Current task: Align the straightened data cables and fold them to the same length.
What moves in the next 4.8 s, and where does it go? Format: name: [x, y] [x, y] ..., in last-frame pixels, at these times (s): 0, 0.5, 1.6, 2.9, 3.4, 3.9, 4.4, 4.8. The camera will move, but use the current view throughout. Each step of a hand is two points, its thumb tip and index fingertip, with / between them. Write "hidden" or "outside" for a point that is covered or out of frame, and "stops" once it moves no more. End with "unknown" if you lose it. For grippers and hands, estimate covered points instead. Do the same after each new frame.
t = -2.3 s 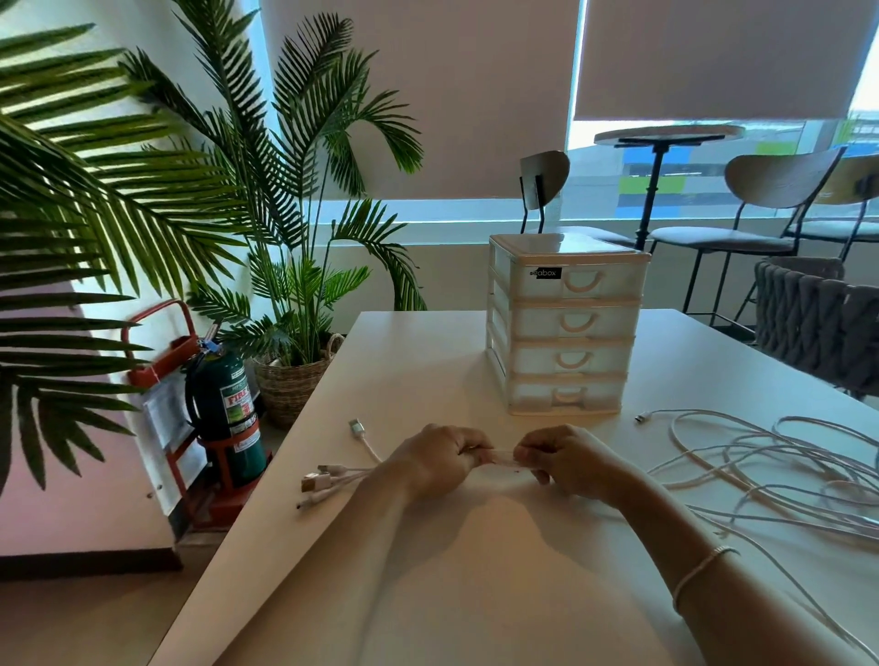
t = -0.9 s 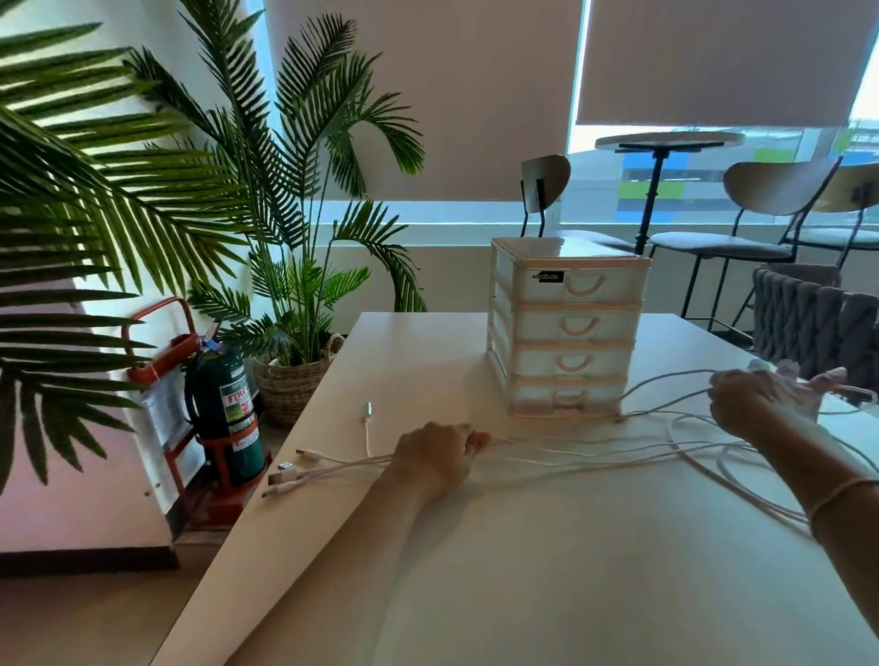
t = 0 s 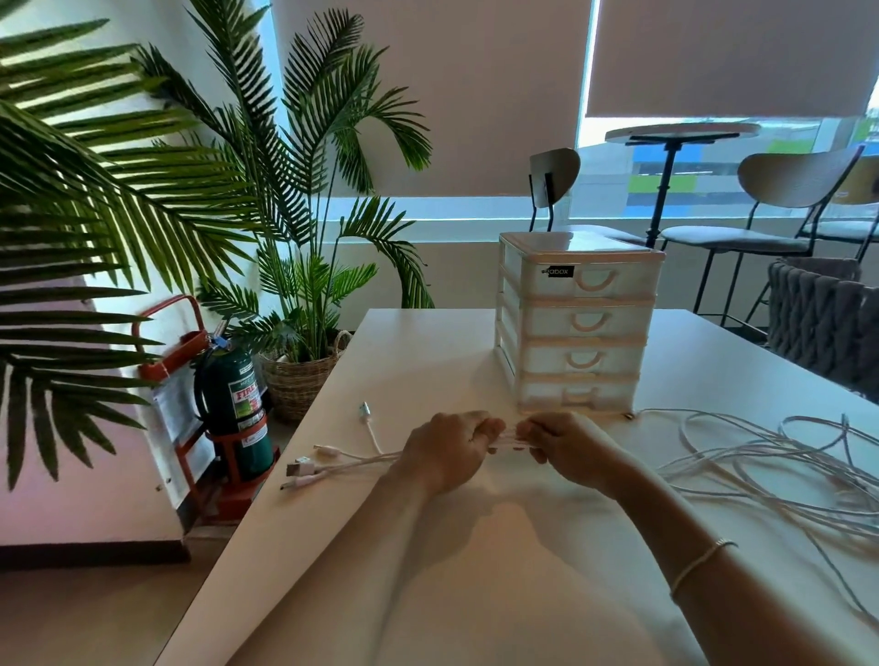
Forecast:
bundle of white data cables: [510, 442] [502, 452] [500, 433] [504, 428] [502, 425] [496, 423] [489, 417] [489, 427]
left hand: [501, 419]/[494, 440] [495, 419]/[496, 433] [488, 411]/[470, 439] [485, 415]/[475, 435] [474, 416]/[481, 419] [471, 409]/[470, 421] [469, 403]/[467, 418] [466, 410]/[468, 420]
right hand: [517, 425]/[518, 454] [507, 457]/[511, 492] [511, 419]/[515, 453] [515, 412]/[516, 442] [524, 414]/[520, 437] [515, 416]/[509, 427] [505, 415]/[515, 452] [501, 430]/[514, 462]

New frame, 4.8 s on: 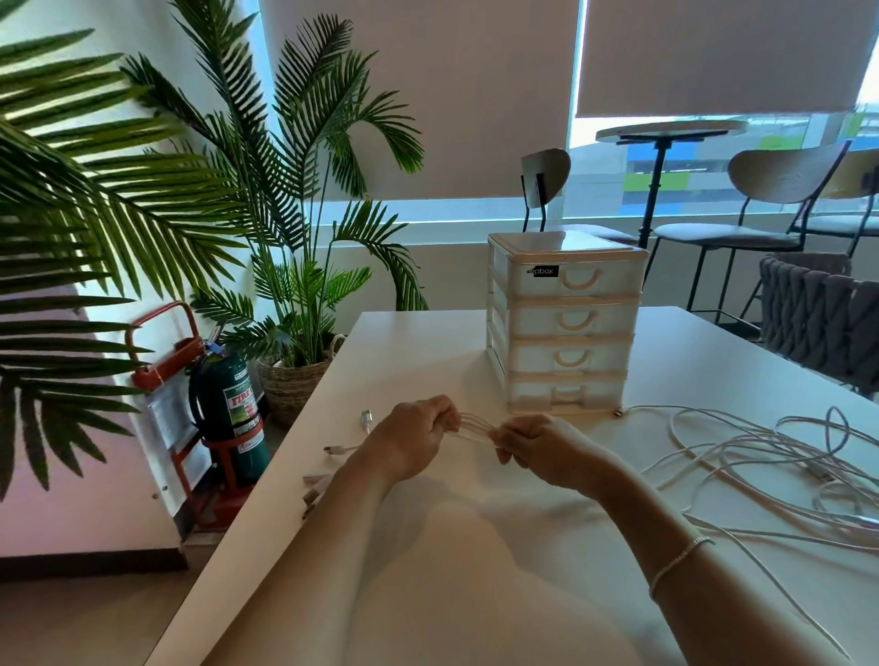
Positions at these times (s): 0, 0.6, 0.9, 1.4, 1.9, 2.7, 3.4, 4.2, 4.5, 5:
bundle of white data cables: [477, 427] [466, 419] [451, 427] [475, 444] [531, 443] [461, 448] [464, 451] [492, 428] [480, 454] [478, 449]
left hand: [453, 410]/[456, 420] [363, 407]/[389, 415] [361, 435]/[378, 439] [473, 415]/[457, 436] [456, 424]/[441, 437] [451, 404]/[433, 429] [453, 401]/[435, 422] [488, 427]/[456, 454] [471, 431]/[458, 447] [469, 432]/[459, 450]
right hand: [488, 429]/[501, 461] [499, 413]/[501, 444] [476, 419]/[481, 449] [481, 445]/[478, 451] [690, 393]/[686, 399] [483, 446]/[466, 457] [473, 444]/[464, 471] [502, 412]/[493, 426] [486, 451]/[484, 477] [486, 448]/[496, 477]

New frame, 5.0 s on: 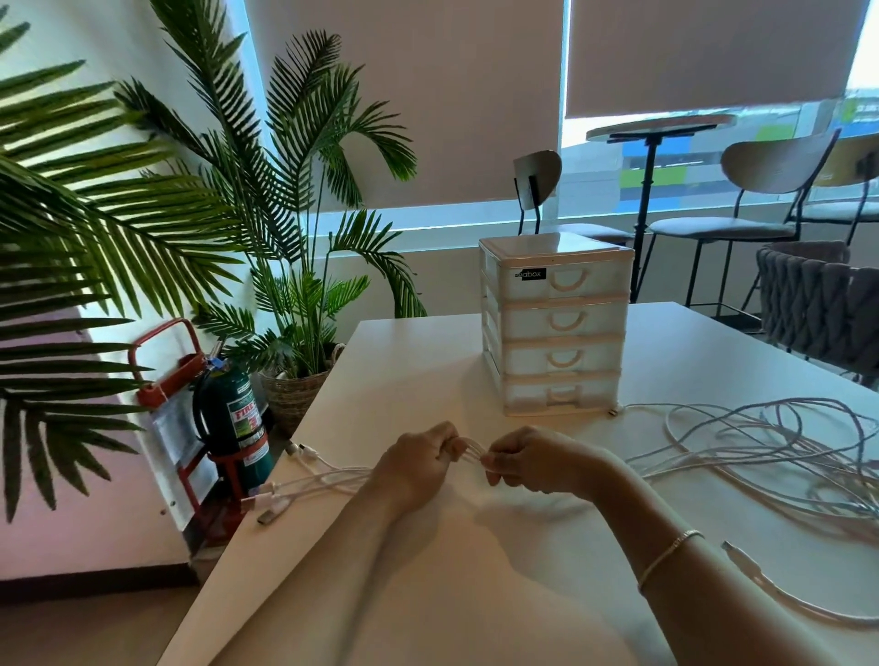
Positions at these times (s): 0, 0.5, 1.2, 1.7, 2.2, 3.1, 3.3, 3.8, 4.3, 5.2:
bundle of white data cables: [472, 453] [465, 437] [438, 426] [440, 437] [472, 458] [488, 428] [471, 433] [470, 447] [463, 437] [429, 432]
left hand: [464, 436]/[454, 455] [449, 427]/[446, 447] [329, 415]/[354, 422] [377, 429]/[390, 414] [475, 421]/[466, 444] [475, 424]/[465, 453] [459, 417]/[453, 440] [457, 425]/[448, 450] [444, 432]/[442, 446] [287, 424]/[300, 426]
right hand: [479, 452]/[490, 480] [477, 429]/[480, 458] [482, 417]/[482, 436] [477, 425]/[480, 445] [477, 445]/[480, 470] [499, 407]/[493, 432] [475, 436]/[480, 461] [480, 438]/[483, 468] [482, 422]/[483, 445] [486, 426]/[483, 446]

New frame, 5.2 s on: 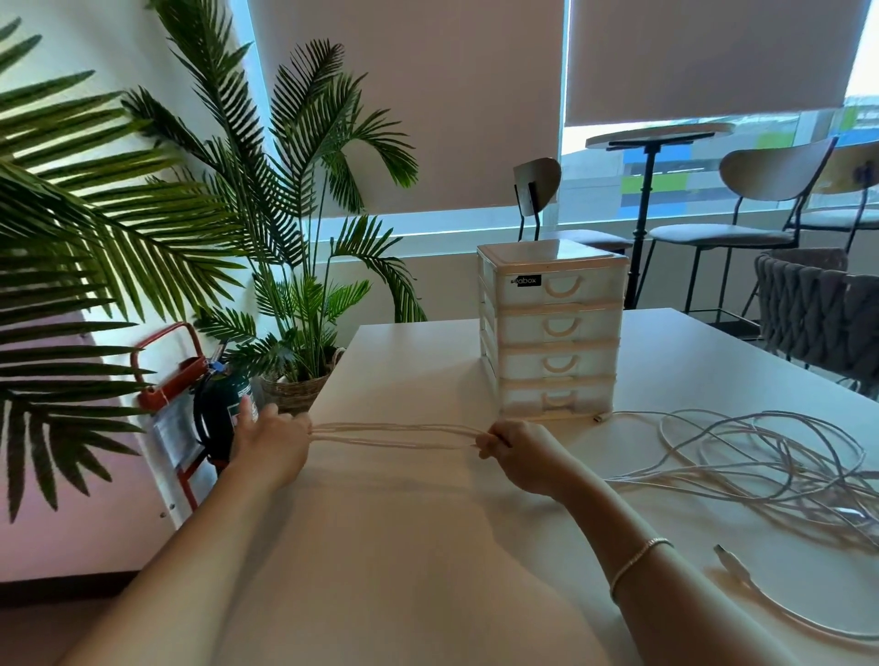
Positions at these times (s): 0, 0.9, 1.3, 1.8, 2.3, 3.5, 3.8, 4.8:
bundle of white data cables: [426, 435] [477, 453] [511, 447] [521, 448] [524, 456] [467, 456] [465, 458] [476, 448]
left hand: [287, 426]/[299, 428] [476, 429]/[458, 449] [467, 428]/[452, 440] [460, 423]/[444, 442] [463, 423]/[448, 439] [450, 406]/[440, 429] [447, 406]/[440, 432] [460, 450]/[461, 462]
right hand: [482, 430]/[479, 450] [479, 452]/[485, 462] [571, 441]/[560, 455] [643, 396]/[652, 389] [605, 431]/[617, 398] [480, 465]/[477, 479] [476, 462]/[480, 489] [490, 440]/[492, 461]

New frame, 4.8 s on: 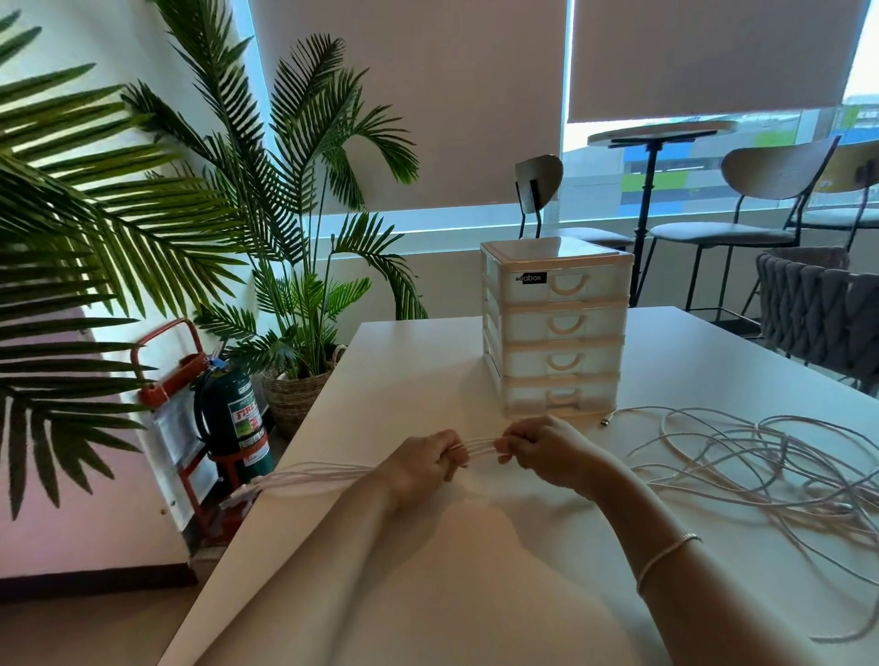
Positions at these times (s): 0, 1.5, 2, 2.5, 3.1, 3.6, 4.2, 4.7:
left hand: [465, 448]/[466, 460] [467, 435]/[464, 446] [462, 429]/[463, 443] [457, 415]/[460, 424] [480, 430]/[476, 453] [478, 430]/[472, 450] [465, 420]/[465, 445] [456, 415]/[449, 433]
right hand: [495, 438]/[498, 459] [499, 428]/[495, 450] [493, 451]/[490, 475] [484, 441]/[488, 465] [499, 414]/[492, 427] [497, 422]/[493, 442] [491, 428]/[486, 449] [492, 434]/[488, 456]

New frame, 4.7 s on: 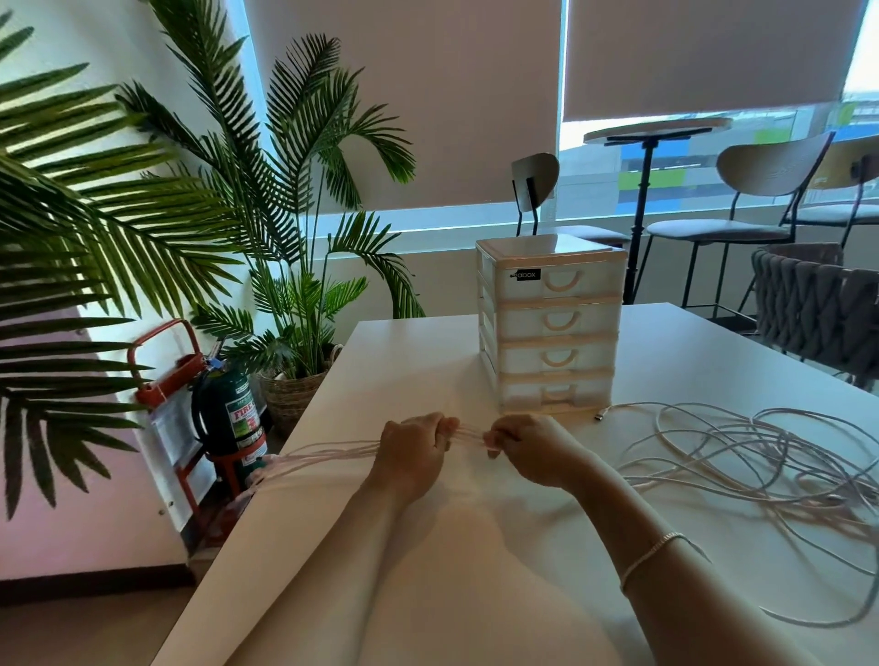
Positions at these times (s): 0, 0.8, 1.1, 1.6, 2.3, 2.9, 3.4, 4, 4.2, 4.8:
bundle of white data cables: [470, 438] [444, 430] [440, 432] [490, 438] [485, 434] [480, 433] [489, 441] [493, 437] [501, 436] [495, 429]
left hand: [453, 411]/[446, 430] [325, 430]/[338, 430] [381, 415]/[393, 410] [487, 412]/[485, 440] [466, 410]/[457, 424] [465, 409]/[461, 418] [487, 411]/[488, 428] [483, 406]/[467, 418] [481, 406]/[465, 417] [466, 392]/[459, 445]
right hand: [489, 430]/[485, 452] [507, 416]/[504, 432] [486, 422]/[487, 440] [487, 433]/[480, 454] [498, 434]/[496, 455] [487, 434]/[492, 460] [487, 432]/[486, 444] [494, 436]/[505, 456] [525, 446]/[523, 455] [517, 420]/[512, 376]

